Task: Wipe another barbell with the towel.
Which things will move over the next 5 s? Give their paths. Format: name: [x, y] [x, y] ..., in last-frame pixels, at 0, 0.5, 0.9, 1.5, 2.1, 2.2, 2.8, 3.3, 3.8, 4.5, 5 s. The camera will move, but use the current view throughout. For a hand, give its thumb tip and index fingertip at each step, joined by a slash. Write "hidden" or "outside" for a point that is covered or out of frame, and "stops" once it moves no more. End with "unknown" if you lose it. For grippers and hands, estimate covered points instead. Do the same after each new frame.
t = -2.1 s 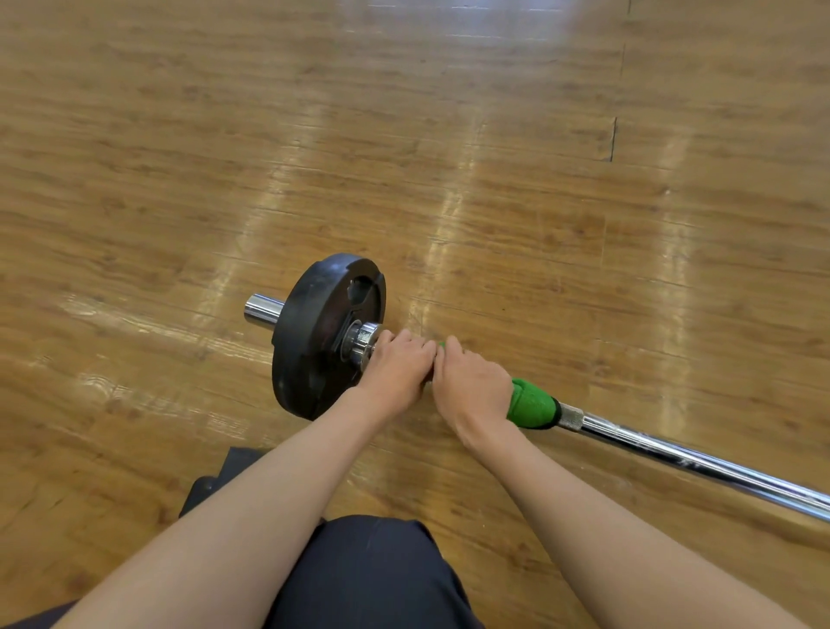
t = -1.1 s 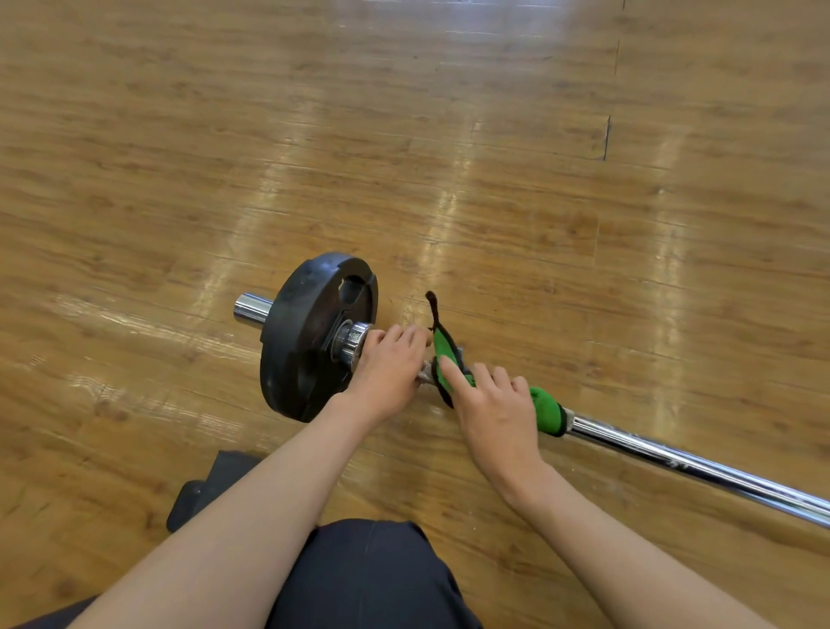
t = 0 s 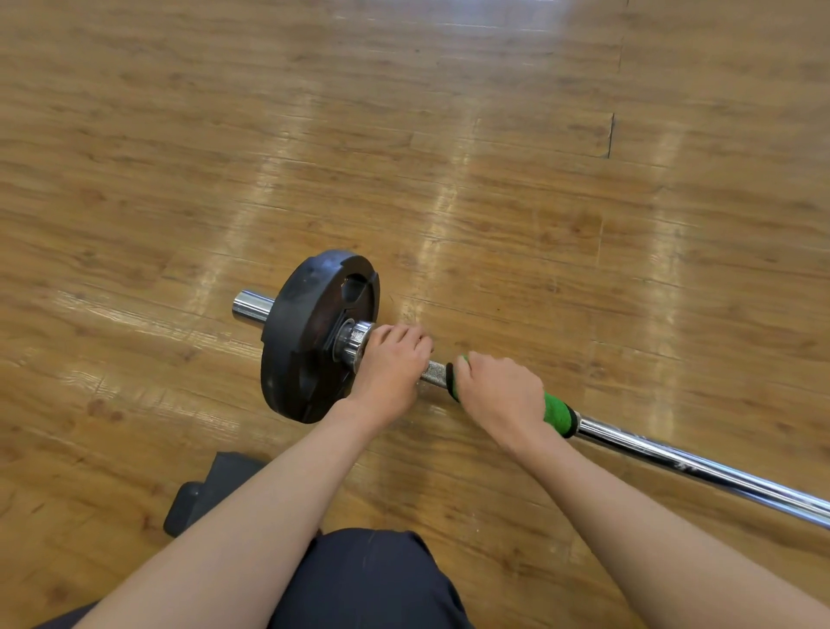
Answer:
green towel with black trim: [547, 411] [531, 395] [539, 400] [541, 400] [502, 379] [520, 389] [529, 390] [512, 407] [577, 411] [547, 394] [583, 424]
left hand: [397, 378]/[423, 358] [407, 369]/[432, 342] [410, 360]/[435, 318] [411, 365]/[433, 316] [407, 361]/[437, 296] [408, 362]/[438, 300] [409, 350]/[433, 339] [409, 355]/[427, 353] [411, 362]/[426, 358] [407, 355]/[419, 356] [451, 376]/[452, 377]
right hand: [467, 359]/[474, 378] [467, 373]/[464, 361] [466, 341]/[469, 364] [504, 362]/[508, 379] [470, 387]/[462, 360] [481, 387]/[482, 363] [455, 336]/[456, 360] [488, 370]/[475, 400] [531, 394]/[534, 393] [513, 395]/[512, 377] [511, 366]/[509, 389]

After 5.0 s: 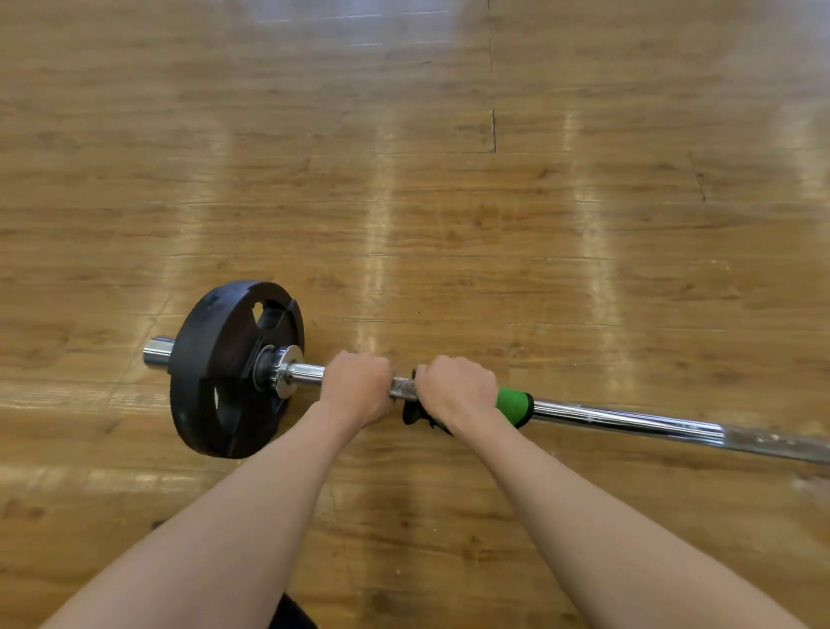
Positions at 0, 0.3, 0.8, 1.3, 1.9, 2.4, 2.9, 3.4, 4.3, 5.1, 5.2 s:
green towel with black trim: [503, 405] [481, 389] [511, 402] [568, 419] [533, 401] [517, 398] [600, 429] [628, 412] [551, 401] [500, 380] [510, 383]
left hand: [377, 388]/[378, 389] [377, 388]/[375, 389] [380, 387]/[378, 385] [376, 393]/[378, 392] [372, 392]/[376, 393] [393, 402]/[398, 392] [455, 414]/[455, 407] [458, 399]/[454, 391] [462, 397]/[457, 392] stops
right hand: [429, 366]/[433, 388] [466, 409]/[455, 384] [440, 363]/[444, 380] [531, 392]/[535, 407] [522, 416]/[510, 391] [474, 380]/[479, 393] [518, 382]/[526, 399] [593, 391]/[596, 412] [496, 371]/[516, 388] [483, 362]/[485, 384] [503, 391]/[502, 387]

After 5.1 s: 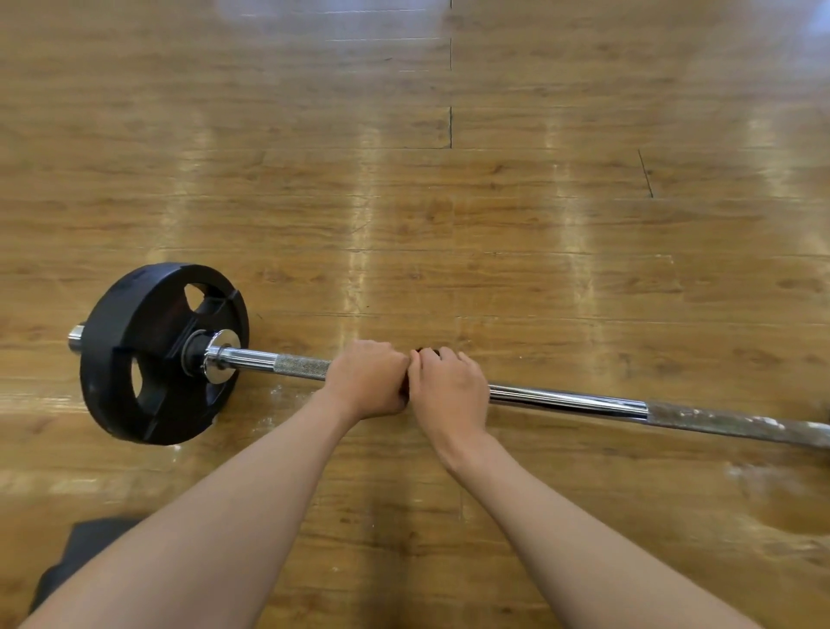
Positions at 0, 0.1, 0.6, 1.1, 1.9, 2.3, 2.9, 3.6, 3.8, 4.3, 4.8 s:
green towel with black trim: [434, 370] [444, 373] [453, 390] [466, 387] [486, 381] hidden hidden hidden [572, 384] [565, 383] [584, 392]
left hand: [397, 381]/[391, 383] [399, 385]/[394, 383] [396, 386]/[391, 381] [395, 388]/[390, 382] [394, 387]/[390, 383] [394, 385]/[390, 381] [451, 405]/[431, 372] [530, 401]/[495, 378] [542, 416]/[493, 383] stops
right hand: [416, 352]/[421, 374] [436, 380]/[438, 377] [434, 352]/[443, 373] [496, 363]/[495, 395] [494, 408]/[482, 383] [503, 367]/[502, 394] [550, 371]/[543, 402] [526, 368]/[523, 390] [573, 405]/[566, 392] [573, 409]/[566, 391] [578, 387]/[576, 401]

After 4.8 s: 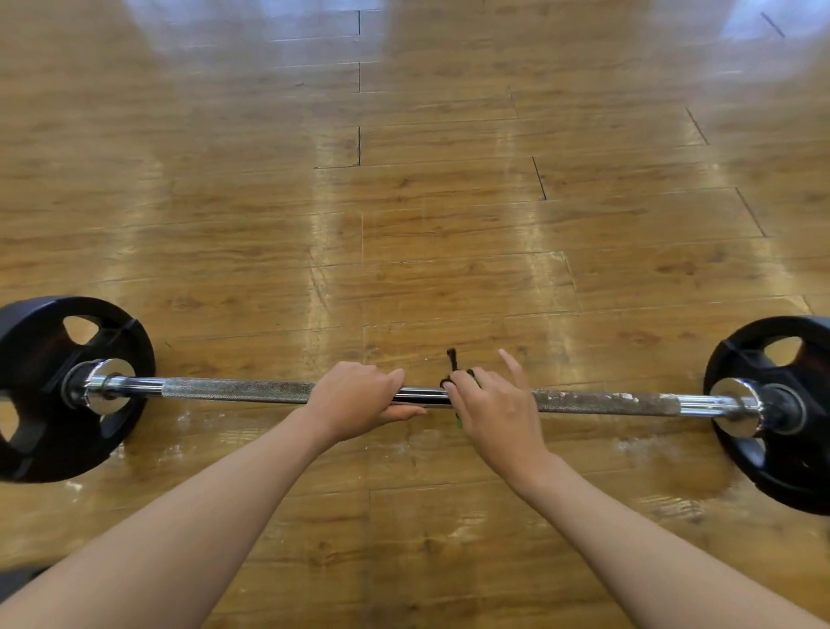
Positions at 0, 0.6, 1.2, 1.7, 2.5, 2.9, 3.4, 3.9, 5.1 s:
green towel with black trim: [467, 386] [515, 389] [557, 411] [560, 415] [519, 387] [525, 392] [574, 422] [568, 387] [613, 432]
left hand: [424, 411]/[384, 389] [507, 410]/[467, 388] [510, 405]/[459, 399] [508, 412]/[458, 405] [503, 415]/[463, 402] [504, 417]/[462, 406] [503, 415]/[461, 405] [508, 412]/[461, 405] [555, 416]/[516, 375]
right hand: [459, 382]/[463, 395] [522, 388]/[519, 384] [566, 378]/[559, 391] [568, 388]/[558, 393] [515, 408]/[502, 397] [527, 382]/[519, 387] [526, 394]/[516, 388] [569, 388]/[557, 379] [576, 391]/[564, 340]

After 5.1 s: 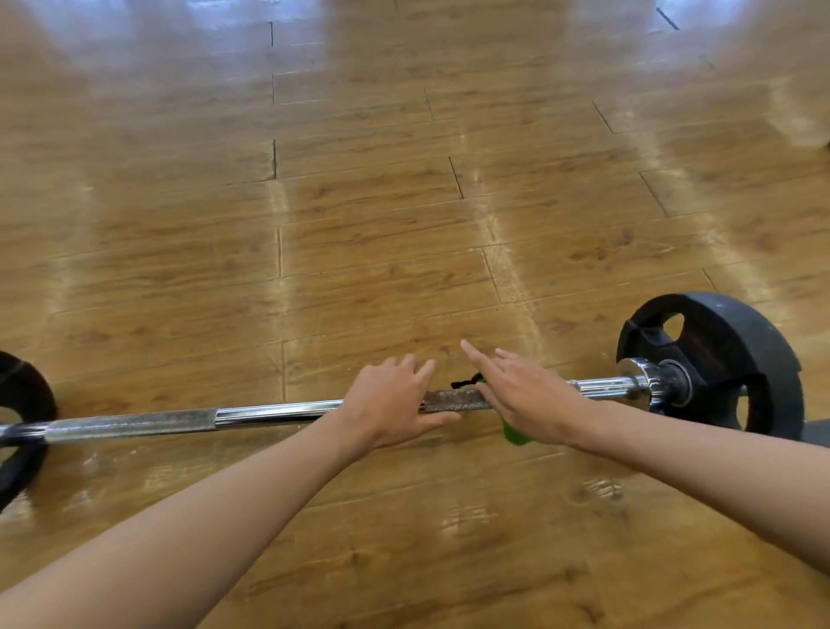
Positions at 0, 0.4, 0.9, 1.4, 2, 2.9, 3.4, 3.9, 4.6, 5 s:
green towel with black trim: [512, 421] [496, 418] [478, 409] [480, 386] [482, 415] [528, 420] [542, 412] [508, 411] [508, 404] [530, 408]
left hand: [458, 412]/[425, 375] [469, 413]/[436, 397] [464, 411]/[435, 395] [466, 410]/[436, 394] [469, 416]/[435, 397] [465, 417]/[429, 398] [471, 412]/[426, 397] [470, 410]/[443, 401] [468, 408]/[428, 399] [459, 430]/[436, 380]
right hand: [477, 385]/[463, 336] [494, 391]/[493, 375] [488, 381]/[483, 396] [480, 374]/[486, 401] [488, 388]/[484, 402] [525, 356]/[529, 384] [568, 394]/[558, 403] [513, 387]/[511, 400] [522, 381]/[517, 398] [462, 402]/[458, 399]

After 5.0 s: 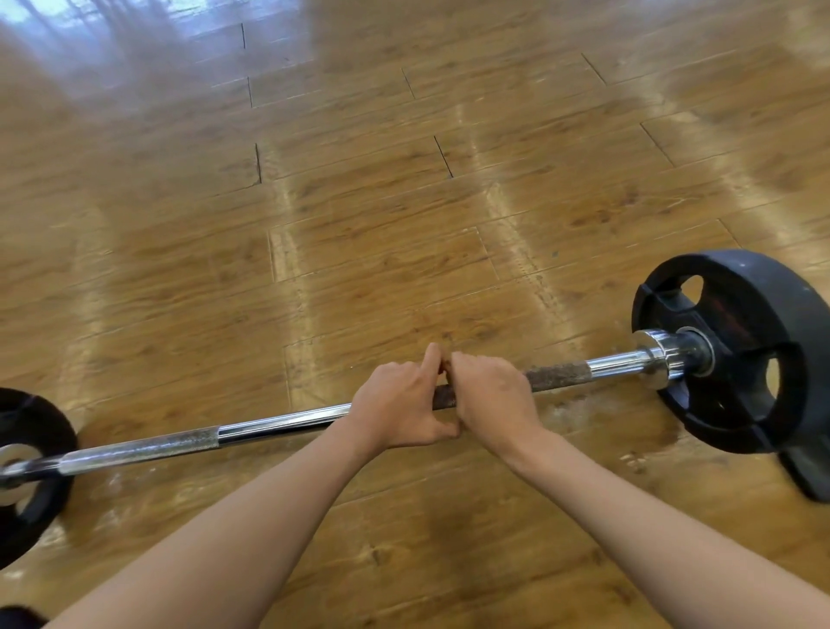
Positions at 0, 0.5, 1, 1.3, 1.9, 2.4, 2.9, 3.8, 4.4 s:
green towel with black trim: [537, 391] [568, 394] [558, 406] [589, 348] [588, 378] [605, 342] [597, 338] [645, 381] [637, 341]
left hand: [463, 420]/[435, 371] [454, 401]/[423, 393] [463, 411]/[417, 391] [470, 401]/[418, 390] [554, 407]/[501, 382] [561, 396]/[519, 381] [535, 392]/[513, 381] [630, 372]/[608, 322] [646, 373]/[599, 309]
right hand: [465, 390]/[460, 389] [475, 351]/[478, 358] [559, 329]/[563, 359] [605, 265]/[608, 271] [585, 341]/[586, 332] [598, 367]/[590, 344] [590, 362]/[577, 331] [631, 314]/[628, 305] [629, 328]/[631, 319]

